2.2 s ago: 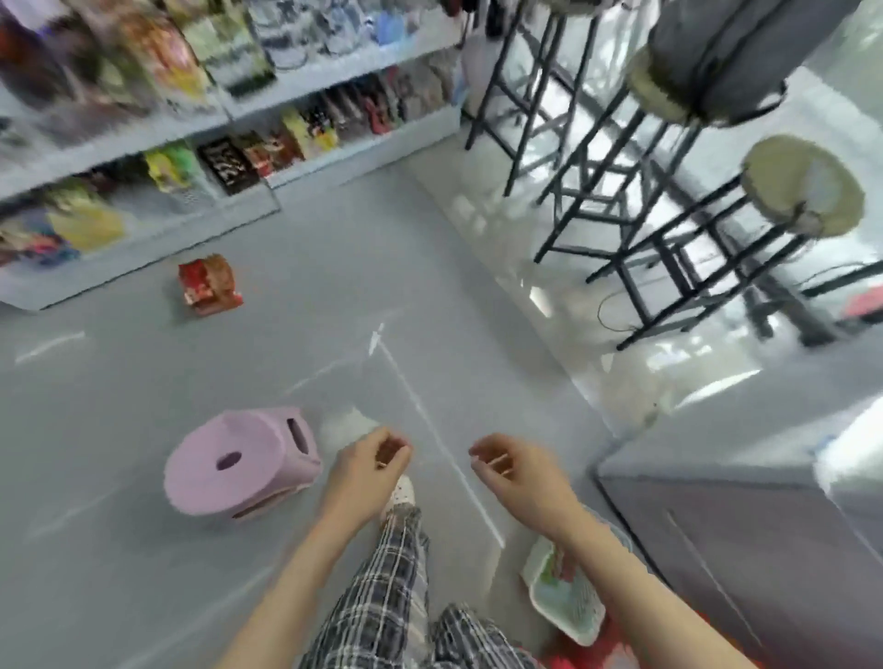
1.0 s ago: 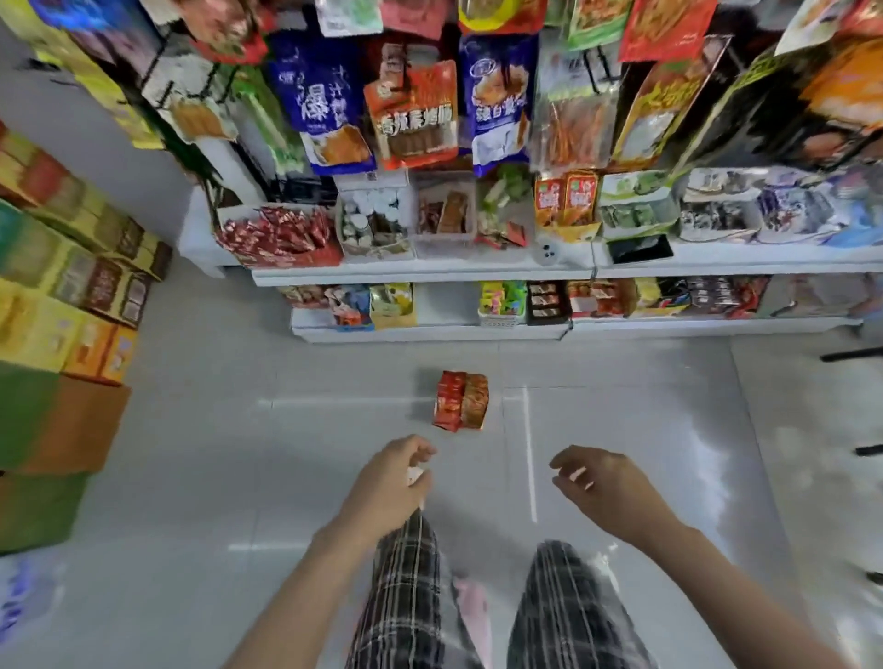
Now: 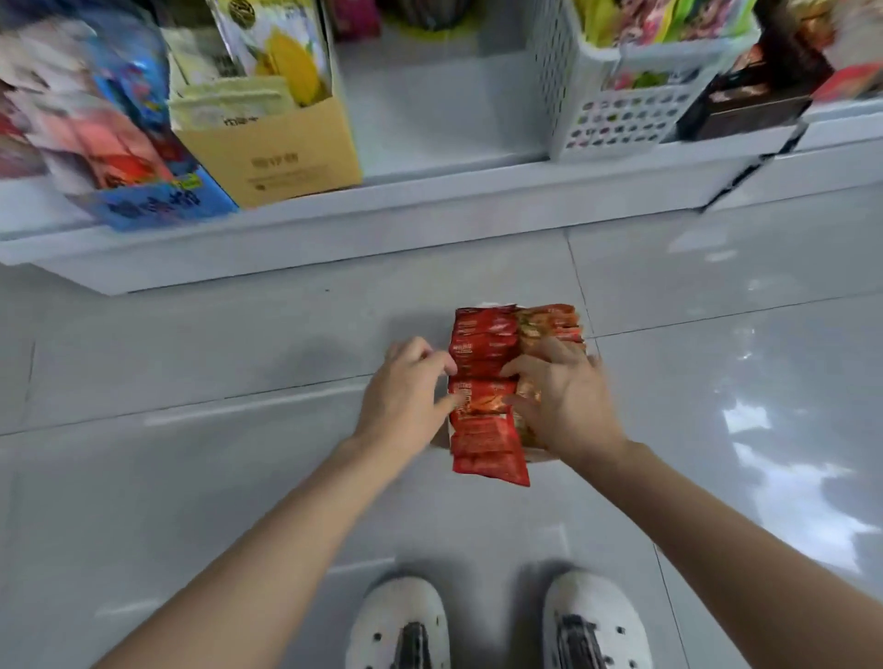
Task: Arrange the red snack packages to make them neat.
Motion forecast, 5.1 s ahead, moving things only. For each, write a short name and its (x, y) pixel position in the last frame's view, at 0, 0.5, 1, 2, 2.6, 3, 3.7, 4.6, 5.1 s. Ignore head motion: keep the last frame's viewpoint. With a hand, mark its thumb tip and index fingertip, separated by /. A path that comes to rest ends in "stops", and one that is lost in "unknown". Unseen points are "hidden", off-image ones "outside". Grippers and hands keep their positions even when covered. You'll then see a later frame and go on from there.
red snack packet: (483, 397) (480, 396) (559, 344) hidden hidden hidden hidden (484, 437) (499, 449)
left hand: (466, 392)/(455, 372) (458, 380)/(453, 383) (511, 351)/(510, 328) unknown
right hand: (510, 407)/(510, 384) (494, 390)/(497, 376) (618, 270)/(605, 265) unknown

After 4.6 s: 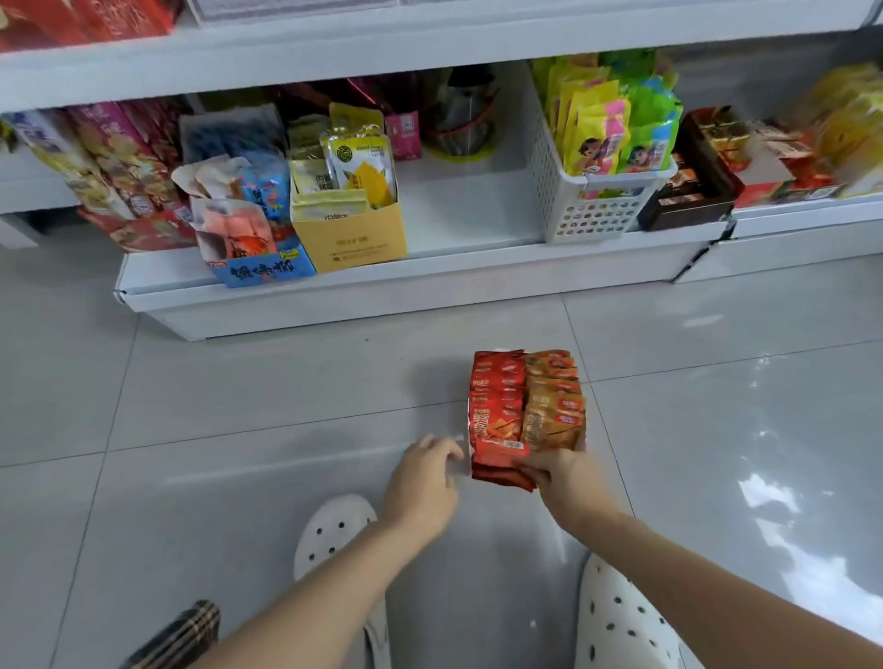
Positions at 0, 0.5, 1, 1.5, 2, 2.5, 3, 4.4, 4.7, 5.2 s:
red snack packet: (497, 421) (497, 421) (497, 421) (495, 415) (534, 394) (589, 364) (785, 433) outside (712, 360) (575, 438)
left hand: (434, 469)/(461, 448) (487, 483)/(502, 441) (470, 488)/(494, 449) (493, 486)/(513, 436) (500, 489)/(518, 438) (562, 427)/(527, 374) (615, 552)/(653, 452) (816, 480)/(823, 491) (617, 419)/(591, 394) (412, 477)/(431, 444)
right hand: (525, 464)/(509, 464) (540, 466)/(509, 453) (514, 437)/(513, 422) (514, 432)/(512, 436) (545, 364)/(542, 358) (625, 291)/(621, 286) (870, 202)/(802, 233) (841, 192)/(792, 237) outside/(725, 205) (601, 400)/(592, 399)

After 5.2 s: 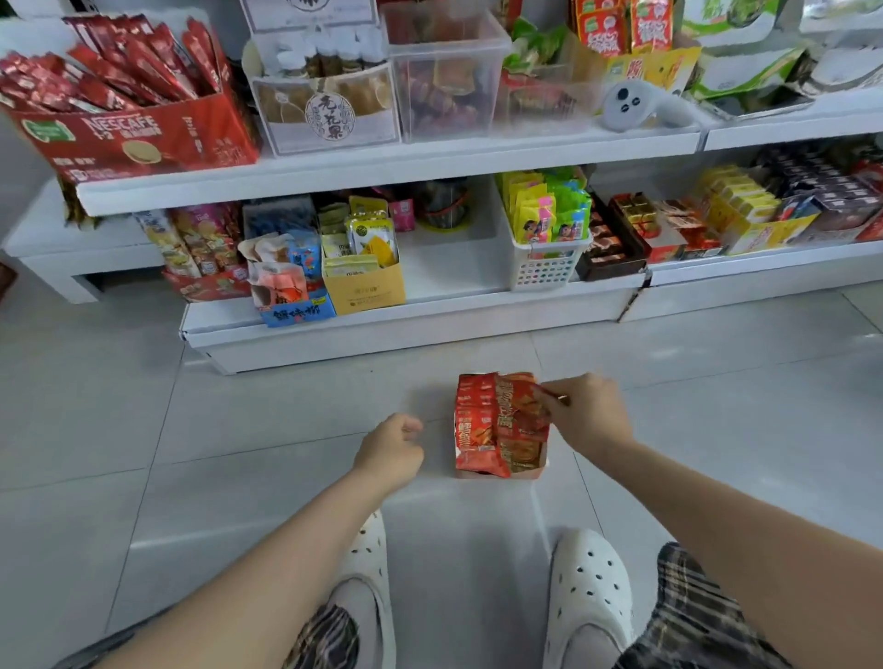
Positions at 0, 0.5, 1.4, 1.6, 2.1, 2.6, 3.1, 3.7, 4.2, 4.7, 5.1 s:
red snack packet: (521, 414) (475, 430) (479, 449) (479, 449) hidden hidden hidden hidden hidden hidden hidden
red snack packet: hidden hidden (473, 427) (473, 427) (472, 423) (499, 381) (522, 359) (529, 341) (540, 326) (528, 348) (583, 310)
left hand: (411, 450)/(424, 428) (442, 445)/(449, 420) (455, 465)/(476, 441) (455, 467)/(477, 445) (466, 465)/(478, 444) (461, 481)/(482, 441) (505, 391)/(506, 359) (516, 373)/(524, 333) (525, 348)/(520, 336) (496, 351)/(498, 341) (558, 347)/(578, 370)
right hand: (538, 389)/(534, 391) (497, 434)/(489, 429) (503, 434)/(493, 422) (501, 436)/(496, 422) (486, 425)/(492, 421) (510, 359)/(518, 355) (553, 284)/(562, 276) (563, 259)/(548, 283) (629, 215)/(548, 255) (587, 253)/(566, 267) (582, 257)/(567, 261)

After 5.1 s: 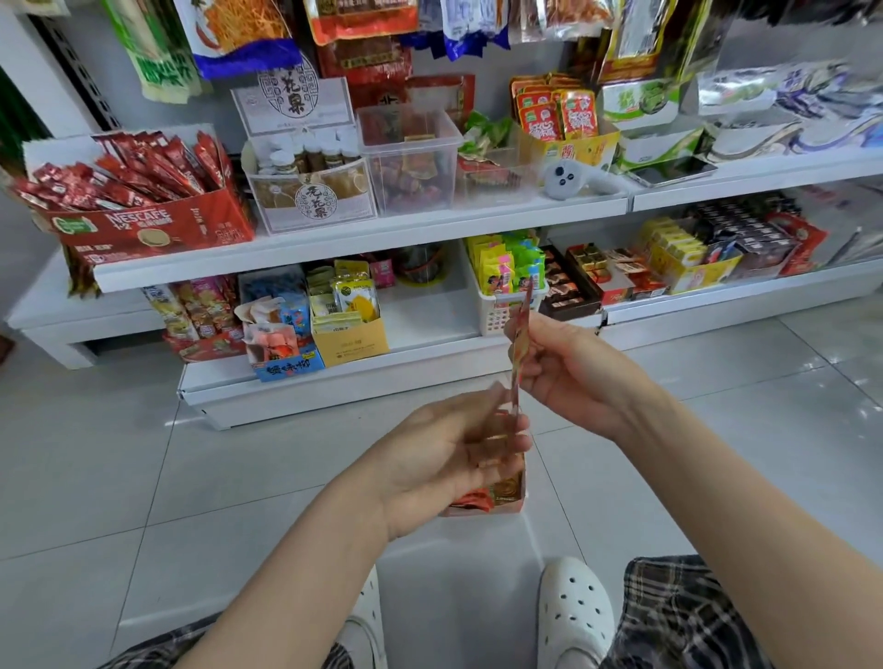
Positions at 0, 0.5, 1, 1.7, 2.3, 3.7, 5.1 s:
red snack packet: (519, 356) (480, 390) (476, 437) (461, 478) (463, 482) hidden hidden
red snack packet: hidden hidden hidden (455, 456) (455, 456) (485, 402) (451, 369)
left hand: (499, 386)/(521, 403) (463, 399)/(468, 395) (444, 519)/(452, 486) (448, 506)/(453, 469) (449, 508)/(460, 475) (472, 444)/(458, 423) (448, 398)/(454, 380)
right hand: (516, 315)/(504, 318) (514, 337)/(505, 334) (486, 428)/(483, 427) (471, 489)/(465, 494) (475, 460)/(468, 448) (492, 360)/(490, 360) (519, 282)/(468, 314)

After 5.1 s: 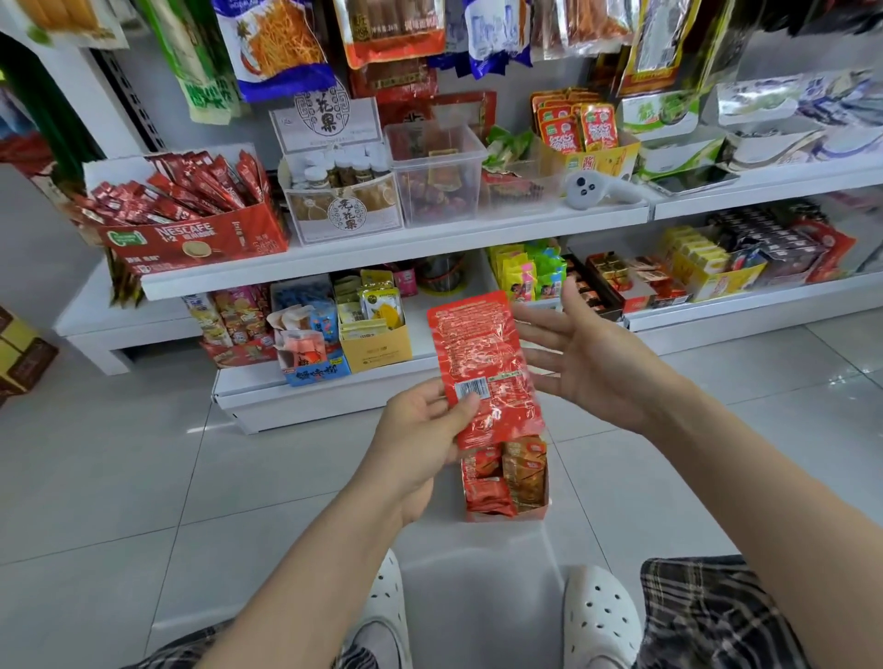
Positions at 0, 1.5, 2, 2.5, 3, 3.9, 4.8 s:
red snack packet: (484, 370) (498, 447) (481, 484) (482, 487) (482, 487) hidden hidden
red snack packet: hidden hidden hidden (479, 460) (479, 470) (521, 391) (534, 403)
left hand: (481, 398)/(486, 381) (449, 479)/(449, 478) (468, 473)/(475, 490) (468, 484)/(479, 484) (476, 503)/(479, 486) (505, 435)/(523, 390) (530, 405)/(555, 424)
right hand: (550, 287)/(499, 318) (511, 440)/(508, 441) (486, 469)/(489, 483) (500, 454)/(495, 450) (491, 460)/(494, 456) (548, 339)/(545, 337) (548, 333)/(532, 344)

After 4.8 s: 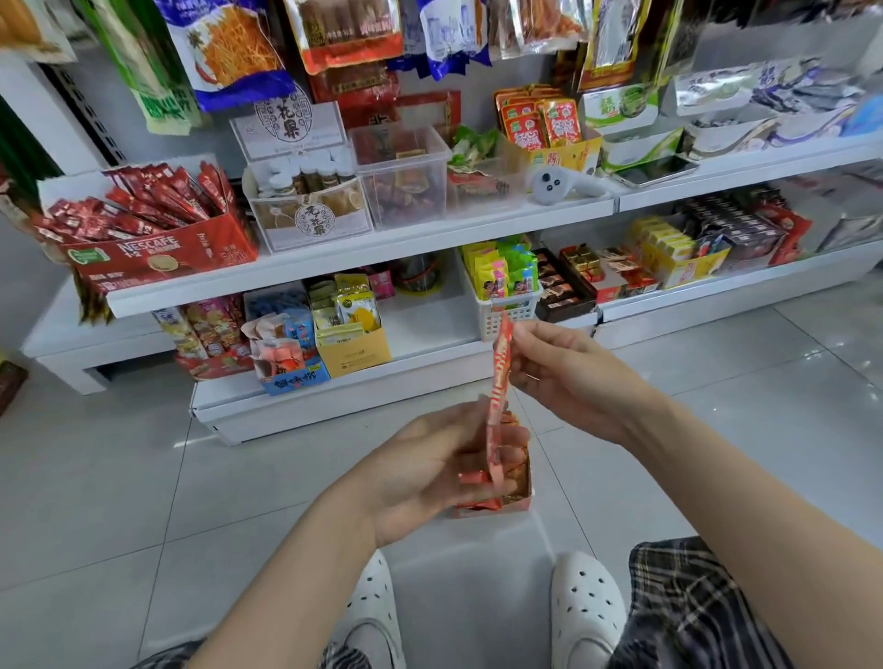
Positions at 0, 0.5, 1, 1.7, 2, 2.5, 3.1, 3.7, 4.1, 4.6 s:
red snack packet: (498, 400) (493, 388) (476, 396) (482, 433) (463, 467) (466, 472) (466, 472) hidden hidden hidden
red snack packet: hidden hidden hidden hidden hidden hidden (465, 459) (491, 397) (493, 409) (510, 404)
left hand: (491, 403)/(520, 419) (474, 391)/(475, 396) (456, 398)/(447, 396) (401, 476)/(416, 454) (438, 475)/(438, 444) (451, 497)/(464, 477) (469, 487)/(466, 480) (465, 485)/(467, 477) (484, 443)/(477, 401) (484, 466)/(487, 395)
right hand: (509, 332)/(494, 343) (514, 336)/(499, 346) (538, 301)/(497, 322) (495, 429)/(497, 440) (480, 462)/(473, 462) (484, 446)/(477, 444) (481, 454)/(484, 451) (502, 363)/(510, 361) (520, 345)/(523, 348) (541, 332)/(536, 350)

